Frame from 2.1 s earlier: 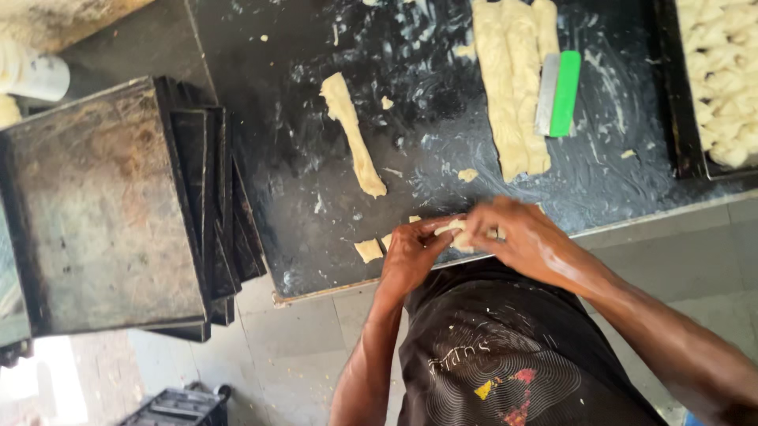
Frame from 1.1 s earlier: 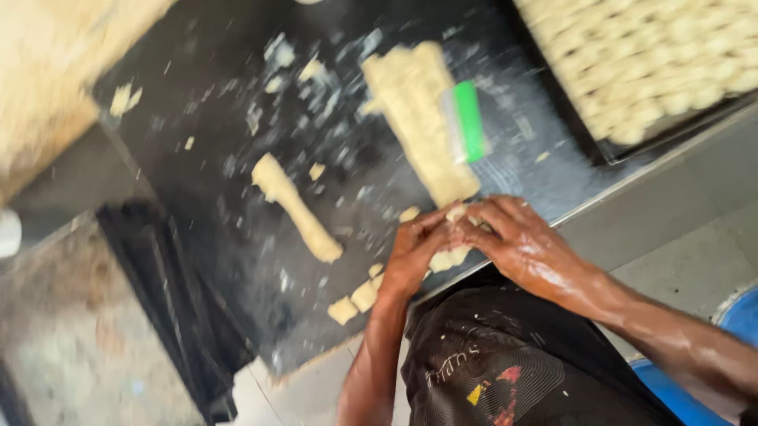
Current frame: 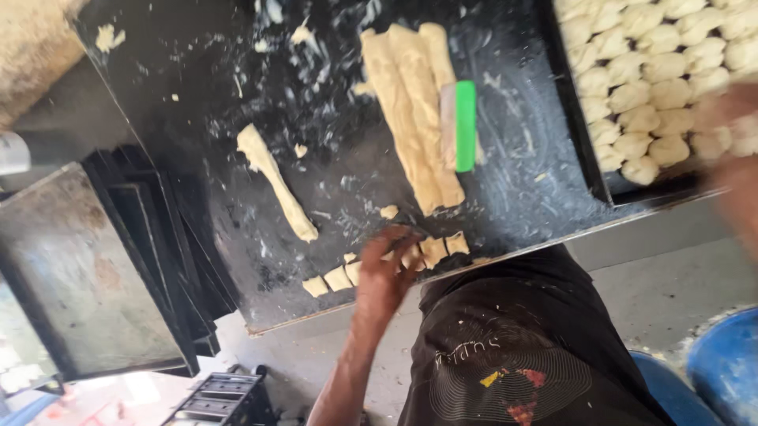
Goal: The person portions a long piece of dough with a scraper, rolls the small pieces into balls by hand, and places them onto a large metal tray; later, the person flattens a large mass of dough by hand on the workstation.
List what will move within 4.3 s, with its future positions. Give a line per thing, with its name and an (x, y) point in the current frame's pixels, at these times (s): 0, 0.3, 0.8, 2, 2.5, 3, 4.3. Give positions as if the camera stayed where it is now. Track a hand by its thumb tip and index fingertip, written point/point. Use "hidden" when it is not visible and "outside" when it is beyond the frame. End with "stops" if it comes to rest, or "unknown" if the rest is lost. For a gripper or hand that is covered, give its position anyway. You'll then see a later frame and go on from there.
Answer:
small dough piece: (410, 256) (397, 264) (375, 279) (628, 222) outside hidden hidden
small dough piece: (456, 244) (443, 262) hidden hidden hidden hidden hidden
small dough piece: hidden hidden hidden (399, 295) (399, 295) (399, 295) (370, 303)
left hand: (421, 260)/(417, 237) (402, 259)/(410, 247) (374, 299)/(366, 257) (589, 241)/(617, 220) (407, 223)/(407, 208) (404, 298)/(396, 275) (380, 296)/(390, 274)
right hand: (658, 163)/(650, 142) (445, 277)/(435, 258) (371, 295)/(363, 274) (643, 229)/(633, 206) outside unknown

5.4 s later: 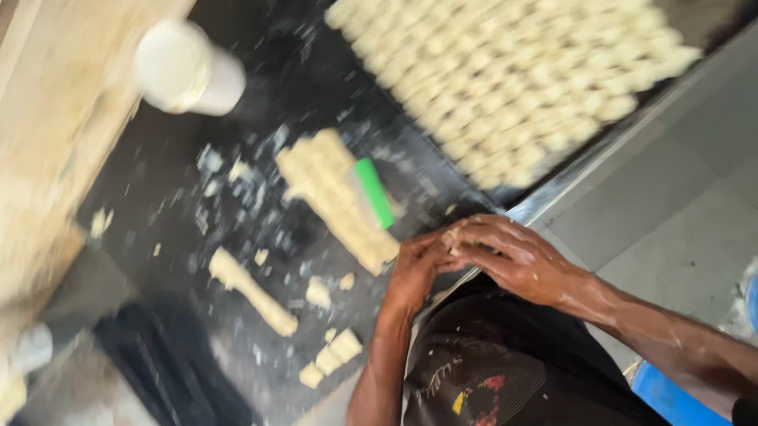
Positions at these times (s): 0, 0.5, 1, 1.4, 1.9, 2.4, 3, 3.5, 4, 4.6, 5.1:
small dough piece: (451, 240) outside hidden hidden hidden hidden hidden hidden hidden hidden hidden
small dough piece: (328, 360) (328, 356) (328, 352) (305, 360) (334, 346) (340, 335) (406, 282) (585, 161) hidden hidden hidden
small dough piece: (346, 344) (346, 344) (346, 344) (346, 344) (346, 344) (346, 344) (346, 344) (346, 344) (346, 344) (295, 352) (335, 355)
small dough scrap: (346, 280) (346, 280) (346, 280) (334, 317) hidden hidden hidden hidden hidden hidden hidden
torn dough scrap: (317, 292) (317, 292) (317, 292) (317, 292) (317, 292) (317, 292) (317, 292) (317, 292) (317, 292) (305, 308) hidden
left hand: (448, 239)/(460, 222) (404, 221)/(409, 207) (349, 356)/(335, 341) (263, 384)/(281, 362) (327, 379)/(305, 343) (326, 371)/(315, 354) (393, 290)/(392, 271) (466, 233)/(476, 214) (303, 389)/(293, 370) (277, 381)/(273, 363) (322, 382)/(313, 354)
right hand: (470, 257)/(450, 241) outside (424, 191)/(414, 177) (332, 327)/(320, 323) (314, 375)/(306, 360) (335, 362)/(319, 340) (399, 302)/(380, 282) (623, 162)/(613, 155) (679, 57)/(676, 29) (304, 322)/(297, 315) (305, 390)/(291, 379)

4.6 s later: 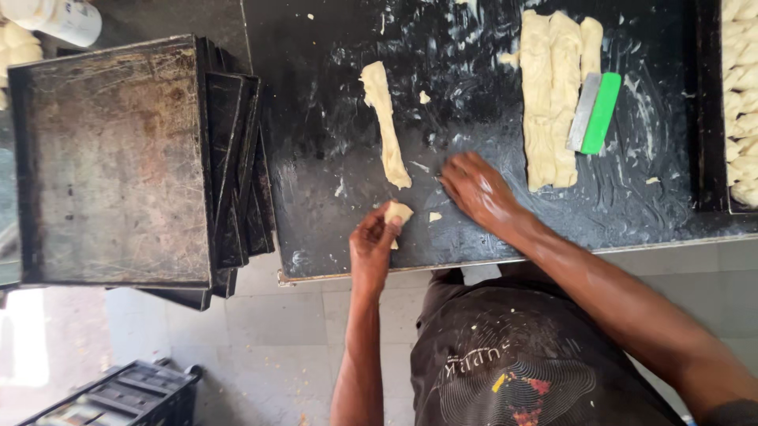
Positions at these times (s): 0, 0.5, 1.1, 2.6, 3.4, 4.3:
small dough piece: (398, 213) (448, 237) (469, 225) hidden hidden hidden
small dough piece: (393, 244) (393, 244) (393, 244) (367, 268) (359, 267) (443, 223)
left hand: (395, 219)/(392, 204) (442, 247)/(444, 219) (465, 237)/(465, 208) (387, 274)/(388, 262) (356, 271)/(357, 253) (440, 247)/(427, 200)
right hand: (452, 186)/(450, 175) (449, 238)/(447, 218) (482, 228)/(479, 218) outside (527, 132)/(525, 114) (445, 228)/(444, 208)

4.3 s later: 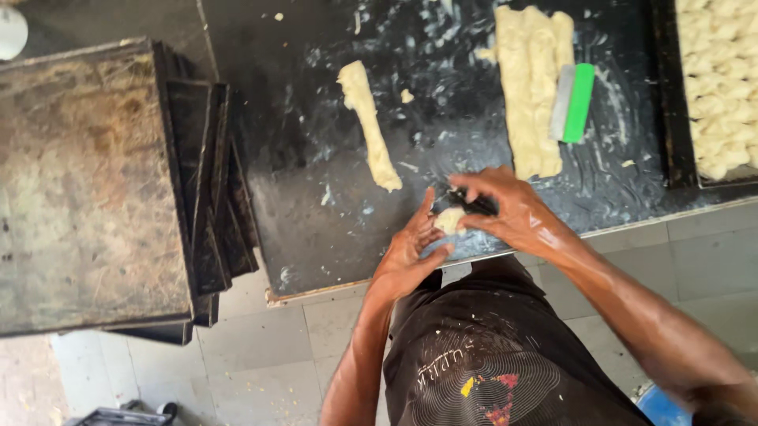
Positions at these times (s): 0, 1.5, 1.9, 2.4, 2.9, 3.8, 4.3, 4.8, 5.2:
green-handled dough scraper: (572, 103) (572, 103) (572, 103) (572, 103) (572, 103) (572, 103) (572, 103) (572, 103) (528, 95)
long dough strip: (514, 95) (514, 95) (514, 95) (516, 86) (524, 167) (442, 242) (471, 243) (469, 229) (444, 238)
left hand: (449, 246)/(431, 197) (645, 60)/(638, 47) (485, 184)/(478, 174) (438, 257)/(431, 240) (499, 192)/(478, 137) (529, 249)/(521, 207) (405, 282)/(393, 248) (350, 277)/(344, 243) (338, 271)/(327, 255)

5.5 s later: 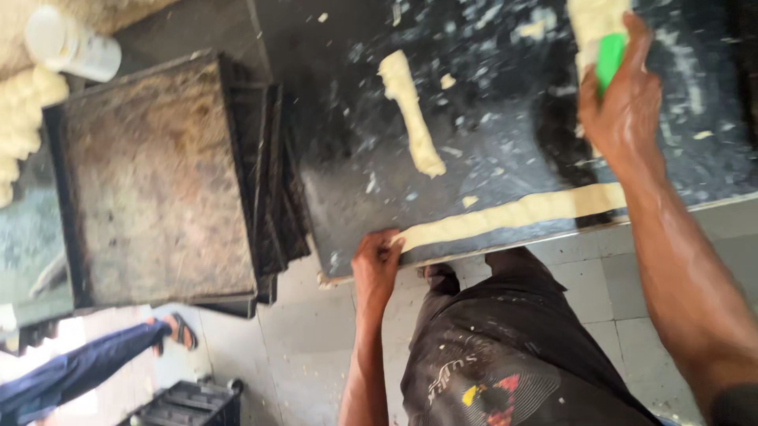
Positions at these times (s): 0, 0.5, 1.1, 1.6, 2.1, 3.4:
green-handled dough scraper: (606, 62) (406, 200) (511, 167) (586, 145) (613, 147) (476, 101)
long dough strip: (515, 214) (543, 211) (626, 187) (626, 187) hidden hidden
small dough piece: hidden hidden (396, 229) (419, 230) (438, 220) (586, 195)
left hand: (403, 240)/(395, 230) (413, 257)/(397, 229) (394, 239)/(393, 217) (424, 239)/(420, 216) (443, 233)/(435, 208) (571, 211)/(572, 171)
right hand: (580, 85)/(614, 40) (398, 211)/(396, 186) (493, 184)/(503, 158) (564, 160)/(578, 132) (624, 147)/(653, 114) (599, 200)/(605, 173)

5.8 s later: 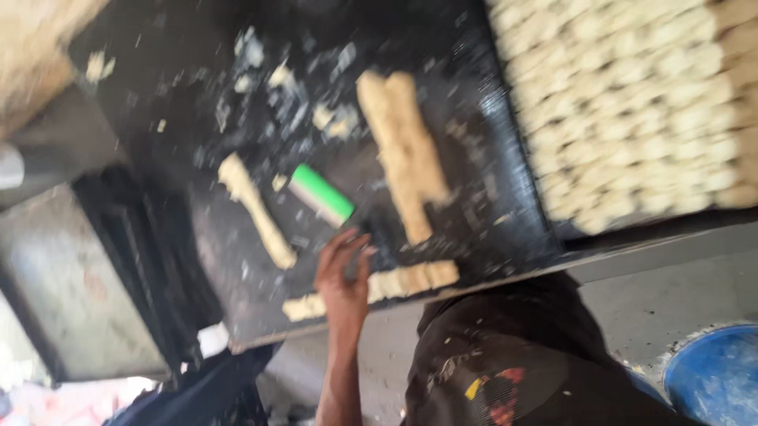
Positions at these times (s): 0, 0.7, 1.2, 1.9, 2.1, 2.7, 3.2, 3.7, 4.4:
small dough piece: hidden (325, 257) (371, 319) (361, 335) (433, 384) (515, 198) hidden hidden hidden
small dough piece: hidden hidden hidden hidden hidden hidden hidden (330, 295) (370, 317)
left hand: (367, 253)/(363, 238) (328, 273)/(320, 255) (371, 321)/(368, 294) (366, 346)/(364, 326) (385, 300)/(386, 282) (483, 221)/(500, 200) (348, 264)/(344, 250) (318, 307)/(318, 287) (368, 313)/(367, 290)
right hand: (596, 26)/(609, 2) (360, 276)/(351, 271) (375, 330)/(374, 307) (376, 340)/(365, 323) (423, 362)/(411, 345) (517, 198)/(518, 173) outside (381, 267)/(367, 260) (393, 335)/(383, 324)

